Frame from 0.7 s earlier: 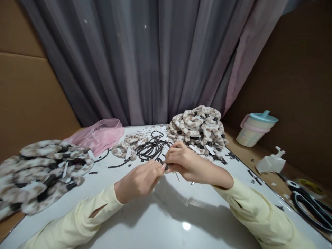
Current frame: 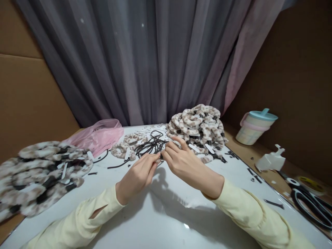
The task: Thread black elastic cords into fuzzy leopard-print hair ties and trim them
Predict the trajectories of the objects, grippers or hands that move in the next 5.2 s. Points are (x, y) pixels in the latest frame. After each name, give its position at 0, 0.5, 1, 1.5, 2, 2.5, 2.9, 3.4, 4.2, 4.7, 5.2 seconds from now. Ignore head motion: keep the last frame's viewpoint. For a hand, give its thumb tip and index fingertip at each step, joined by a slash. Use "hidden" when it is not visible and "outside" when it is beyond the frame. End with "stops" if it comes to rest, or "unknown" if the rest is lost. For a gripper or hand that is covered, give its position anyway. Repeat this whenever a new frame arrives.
fuzzy leopard-print hair tie: (157, 169) (152, 171) (157, 154) (154, 149) (158, 179) (160, 174) (164, 168) (162, 165) (156, 156) (158, 152) (165, 152)
short black elastic cord: (161, 156) (157, 157) (153, 163) (154, 156) (163, 159) (161, 168) (163, 162) (160, 159) (159, 147) (159, 148) hidden
left hand: (156, 163)/(164, 158) (158, 152)/(157, 156) (153, 150)/(154, 150) (150, 153)/(153, 156) (157, 162)/(162, 160) (158, 164)/(165, 159) (157, 173)/(167, 168) (159, 165)/(161, 161) (158, 136)/(157, 142) (163, 133)/(160, 139) (166, 139)/(166, 143)
right hand: (167, 155)/(168, 161) (164, 153)/(160, 153) (155, 155)/(157, 165) (170, 161)/(166, 167) (175, 153)/(167, 158) (165, 153)/(163, 158) (162, 168)/(166, 171) (165, 155)/(164, 164) (169, 155)/(164, 156) (160, 152)/(157, 145) (165, 150)/(170, 157)

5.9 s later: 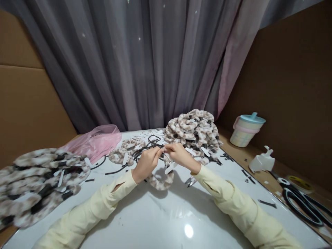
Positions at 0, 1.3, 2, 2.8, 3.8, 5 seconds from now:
fuzzy leopard-print hair tie: (161, 174) (156, 164) (158, 162) (155, 168) (175, 170) (170, 168)
short black elastic cord: hidden hidden hidden (162, 157) (173, 166) (167, 166)
left hand: (162, 150)/(160, 159) (161, 152)/(156, 159) (161, 153)/(159, 158) (161, 151)/(158, 158) (174, 173)/(169, 173) (162, 173)/(163, 174)
right hand: (167, 151)/(168, 157) (162, 158)/(160, 166) (157, 159)/(160, 169) (169, 155)/(162, 157) (176, 160)/(170, 169) (164, 172)/(167, 178)

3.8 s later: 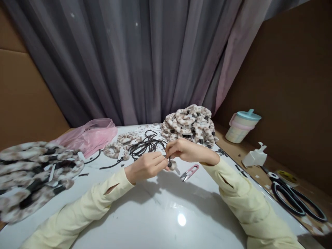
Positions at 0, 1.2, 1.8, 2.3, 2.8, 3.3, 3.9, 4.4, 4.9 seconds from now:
fuzzy leopard-print hair tie: (171, 165) (166, 163) (162, 159) (159, 163) (159, 162) (157, 162) (157, 165) (156, 163) (160, 163)
short black elastic cord: (169, 160) (163, 161) (161, 156) (159, 152) (155, 159) (155, 154) (156, 158) (159, 152) (166, 139)
left hand: (170, 168)/(165, 168) (158, 168)/(159, 169) (156, 163)/(159, 158) (151, 156)/(156, 152) (149, 151)/(155, 154) (152, 146)/(152, 151) (156, 140)/(151, 151) (156, 141)/(153, 150) (159, 151)/(160, 155)
right hand: (172, 155)/(166, 163) (159, 167)/(162, 172) (156, 159)/(163, 166) (160, 151)/(166, 162) (164, 151)/(160, 156) (160, 148)/(159, 152) (163, 146)/(154, 141) (163, 141)/(158, 146) (160, 144)/(167, 146)

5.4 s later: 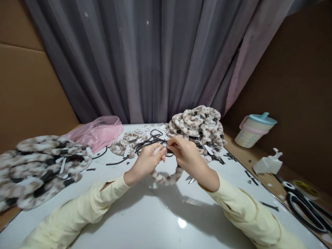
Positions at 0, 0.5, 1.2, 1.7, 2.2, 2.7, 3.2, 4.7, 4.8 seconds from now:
fuzzy leopard-print hair tie: (167, 170) (164, 169) (161, 165) (159, 164) (160, 162) (157, 165) (157, 165) (158, 161) (166, 162)
short black elastic cord: (168, 147) (166, 148) (163, 154) (160, 155) (165, 152) (167, 147) (169, 148) (166, 165) (167, 159)
left hand: (167, 148)/(163, 159) (166, 145)/(162, 157) (165, 144)/(162, 151) (164, 144)/(155, 149) (162, 145)/(152, 150) (165, 144)/(152, 151) (165, 144)/(155, 155) (163, 172)/(164, 171) (161, 169)/(163, 170)
right hand: (172, 145)/(170, 149) (171, 148)/(167, 154) (172, 148)/(165, 152) (165, 150)/(160, 150) (169, 150)/(165, 156) (174, 145)/(166, 153) (174, 145)/(168, 154) (169, 169)/(171, 172) (170, 165)/(171, 169)

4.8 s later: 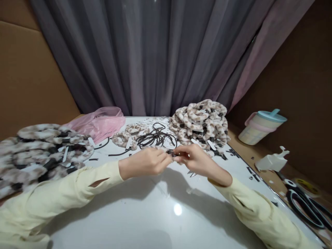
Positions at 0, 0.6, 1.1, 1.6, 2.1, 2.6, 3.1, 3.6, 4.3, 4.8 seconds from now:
fuzzy leopard-print hair tie: (170, 156) (164, 173) (163, 171) (161, 168) (162, 168) (161, 168) (161, 168) (161, 168) (164, 174) (167, 171)
short black elastic cord: (171, 153) (172, 173) (172, 173) (167, 173) (167, 173) (166, 174) (166, 174) (166, 174) stops
left hand: (165, 162)/(166, 163) (178, 168)/(178, 177) (176, 167)/(172, 175) (169, 175)/(171, 174) (168, 175)/(169, 176) (168, 175)/(170, 176) (167, 176)/(170, 176) (166, 177)/(170, 176) (176, 167)/(172, 169) (170, 164)/(170, 165)
right hand: (174, 158)/(175, 163) (177, 177)/(171, 171) (175, 173)/(182, 150) (178, 175)/(167, 168) (181, 172)/(171, 173) (181, 173)/(170, 173) (181, 174)/(168, 175) (181, 177)/(166, 175) (175, 177)/(168, 172) (175, 173)/(171, 168)

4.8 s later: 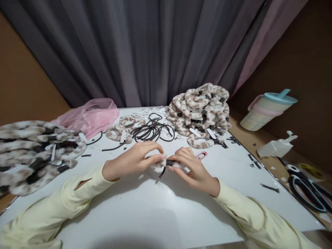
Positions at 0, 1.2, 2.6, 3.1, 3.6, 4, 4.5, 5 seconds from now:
fuzzy leopard-print hair tie: (162, 165) (165, 166) (169, 179) (167, 171) (161, 174) (160, 173) stops
short black elastic cord: (163, 170) (169, 164) (175, 164) (165, 176) (167, 165) (168, 155) (170, 162) (174, 158)
left hand: (165, 158)/(165, 159) (167, 156)/(157, 167) (168, 178)/(164, 181) (163, 165)/(163, 165) (163, 163)/(162, 162) (161, 161)/(166, 157) (155, 162)/(168, 158) (155, 161)/(168, 156)
right hand: (171, 167)/(167, 162) (177, 167)/(170, 157) (170, 165)/(176, 170) (174, 173)/(165, 154) (170, 165)/(171, 136) (171, 166)/(170, 164) (169, 162)/(173, 163) (180, 148)/(179, 149)

